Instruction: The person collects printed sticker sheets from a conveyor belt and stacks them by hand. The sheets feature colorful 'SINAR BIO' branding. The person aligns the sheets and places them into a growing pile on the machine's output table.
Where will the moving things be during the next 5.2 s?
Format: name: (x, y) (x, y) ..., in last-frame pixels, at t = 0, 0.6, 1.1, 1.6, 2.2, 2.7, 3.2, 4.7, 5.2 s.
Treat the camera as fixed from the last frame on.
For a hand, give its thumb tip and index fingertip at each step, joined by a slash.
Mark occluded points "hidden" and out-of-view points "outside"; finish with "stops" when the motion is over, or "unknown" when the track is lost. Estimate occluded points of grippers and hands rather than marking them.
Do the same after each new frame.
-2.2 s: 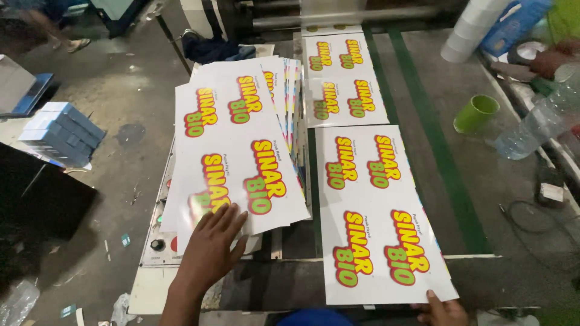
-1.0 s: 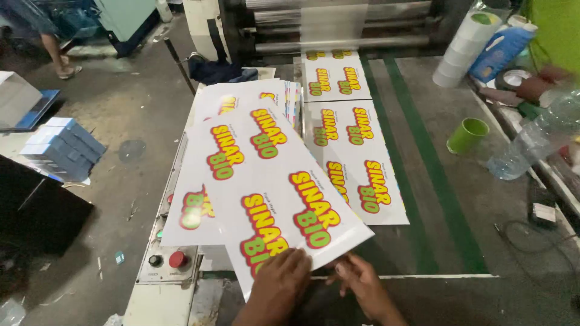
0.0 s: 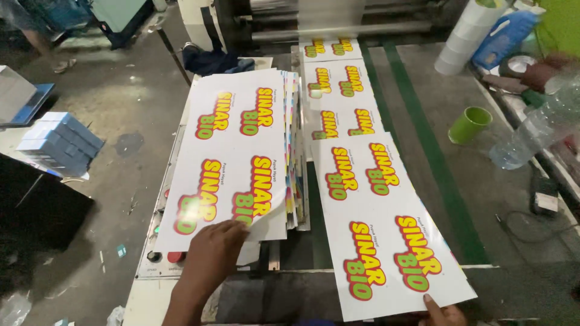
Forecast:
SINAR BIO sticker sheet: (381, 216) (369, 211) (355, 179) (328, 50) stops
SINAR BIO sticker sheet: (231, 154) (234, 156) (222, 164) (267, 190) (319, 195) (362, 226) (372, 221) (346, 139) (346, 139)
SINAR BIO sticker sheet: hidden hidden hidden (187, 169) (217, 154) (230, 154) (234, 158) (291, 185) hidden
SINAR BIO sticker sheet: hidden hidden hidden hidden hidden hidden hidden (197, 158) (224, 147)
left hand: (246, 240)/(245, 230) (252, 240)/(248, 233) (253, 240)/(249, 233) (322, 268)/(318, 259) (258, 242)/(247, 222) (241, 234)/(240, 225) (254, 243)/(251, 236) (302, 260)/(299, 242) (247, 237)/(243, 225)
right hand: (424, 297)/(430, 285) (405, 292)/(408, 285) (392, 249)/(390, 248) (340, 265)/(335, 249) (388, 266)/(389, 257) (421, 291)/(426, 276) (421, 300)/(430, 288) (370, 256)/(366, 250) unknown

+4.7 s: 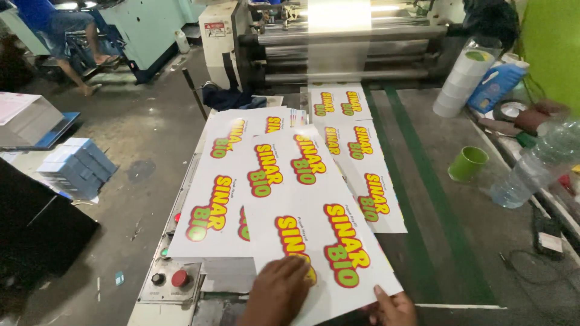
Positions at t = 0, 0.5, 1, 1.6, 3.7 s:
SINAR BIO sticker sheet: (301, 210) hidden hidden (363, 222) (341, 94)
SINAR BIO sticker sheet: (217, 181) (242, 172) (245, 173) (248, 183) hidden
left hand: (309, 284)/(306, 266) (257, 259)/(253, 247) (252, 248)/(249, 241) (264, 264)/(261, 258) (258, 255)/(256, 249)

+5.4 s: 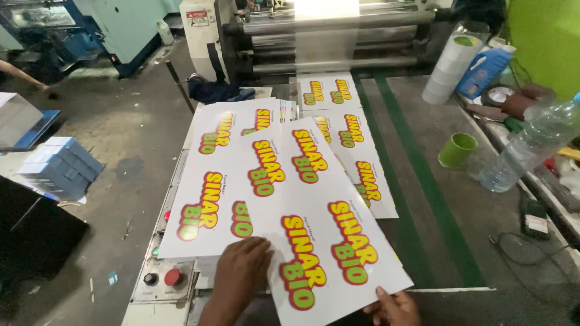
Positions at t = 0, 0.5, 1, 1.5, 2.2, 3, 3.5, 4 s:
SINAR BIO sticker sheet: (306, 210) (349, 225) (369, 233) (359, 211) (355, 134) stops
SINAR BIO sticker sheet: (217, 177) (232, 167) (233, 169) (232, 169) (255, 183) (331, 201) (369, 234) hidden
SINAR BIO sticker sheet: hidden hidden hidden hidden hidden (234, 195) (228, 180) (229, 183)
left hand: (273, 259)/(269, 246) (251, 250)/(246, 237) (237, 237)/(231, 232) (242, 245)/(239, 239) (292, 267)/(289, 256) (277, 269)/(263, 244) (248, 268)/(248, 247) (248, 257)/(246, 249)

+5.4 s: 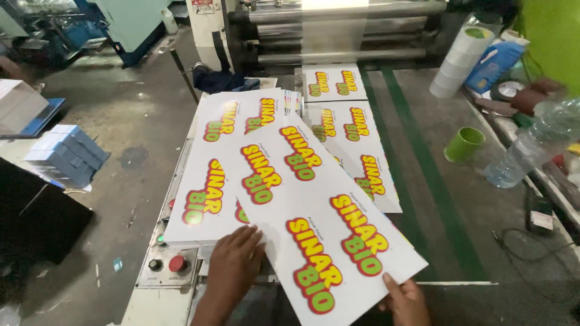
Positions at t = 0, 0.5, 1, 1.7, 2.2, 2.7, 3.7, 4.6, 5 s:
SINAR BIO sticker sheet: (310, 210) hidden hidden (360, 205) (330, 78) stops
SINAR BIO sticker sheet: (217, 163) (233, 162) (241, 161) (238, 167) (221, 161) (259, 184) (366, 201) (355, 185) (355, 126)
SINAR BIO sticker sheet: hidden hidden hidden hidden hidden (202, 209) (236, 174) (228, 168) (241, 173)
left hand: (265, 251)/(262, 235) (247, 242)/(244, 234) (248, 236)/(241, 233) (249, 243)/(245, 237) (221, 223)/(215, 216) (319, 272)/(315, 259) (256, 261)/(254, 241) (212, 227)/(207, 221) (275, 249)/(275, 232)

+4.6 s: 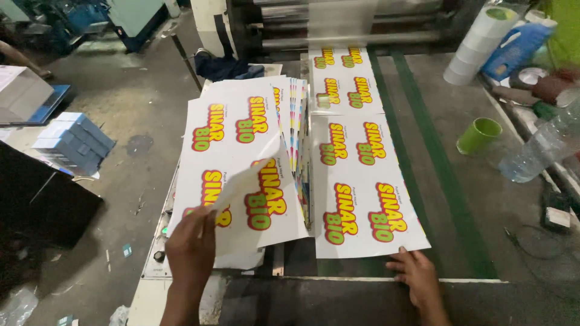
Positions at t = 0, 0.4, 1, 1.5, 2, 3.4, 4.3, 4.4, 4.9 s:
SINAR BIO sticker sheet: (361, 179) (360, 119) (360, 119) (360, 119) (360, 119) (360, 119) (360, 119) (360, 119) hidden
SINAR BIO sticker sheet: (228, 158) (239, 165) (322, 175) (381, 213) (377, 220) (354, 119) stops
SINAR BIO sticker sheet: (265, 204) (265, 204) (265, 204) (238, 157) (237, 161) (298, 203) (384, 236) (383, 236) (374, 231)
SINAR BIO sticker sheet: hidden hidden hidden hidden hidden (209, 170) (239, 157) (238, 156) (233, 161)
left hand: (213, 217)/(208, 210) (277, 241)/(278, 223) (290, 251)/(286, 233) (248, 236)/(248, 225) (248, 231)/(244, 225) (279, 247)/(275, 233) (244, 228)/(239, 224) (248, 231)/(242, 226) (240, 230)/(238, 224)
right hand: (402, 252)/(400, 250) (369, 253)/(366, 243) (378, 248)/(374, 243) (428, 298)/(428, 288) (418, 304)/(420, 294) (374, 269)/(368, 261) outside/(428, 316) outside/(424, 315) (409, 291)/(408, 284)

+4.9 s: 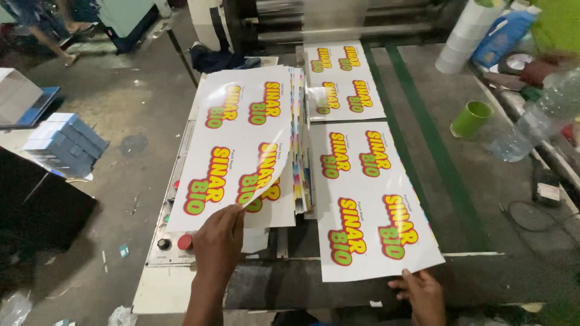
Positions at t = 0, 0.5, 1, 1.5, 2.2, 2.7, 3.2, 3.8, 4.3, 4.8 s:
SINAR BIO sticker sheet: (369, 192) (339, 96) stops
SINAR BIO sticker sheet: (234, 143) (226, 161) (277, 192) (341, 198) (372, 216) (362, 196) (359, 187) stops
SINAR BIO sticker sheet: hidden (288, 199) (288, 199) (235, 169) (239, 166) (238, 166) (256, 188) (308, 199) (347, 215) (377, 227)
SINAR BIO sticker sheet: hidden hidden hidden hidden hidden hidden (177, 199) (177, 199) (228, 160) (240, 173)
left hand: (242, 213)/(239, 207) (254, 226)/(251, 216) (320, 271)/(318, 252) (277, 261)/(260, 232) (248, 230)/(244, 225) (249, 231)/(245, 225) (298, 263)/(295, 254) (284, 248)/(278, 230) (251, 231)/(243, 215) (254, 238)/(252, 229)
right hand: (405, 273)/(404, 267) (390, 264)/(388, 255) (330, 251)/(321, 248) (402, 277)/(396, 270) (423, 303)/(421, 293) (406, 259)/(403, 256) (378, 268)/(374, 256) (381, 278)/(377, 272) unknown

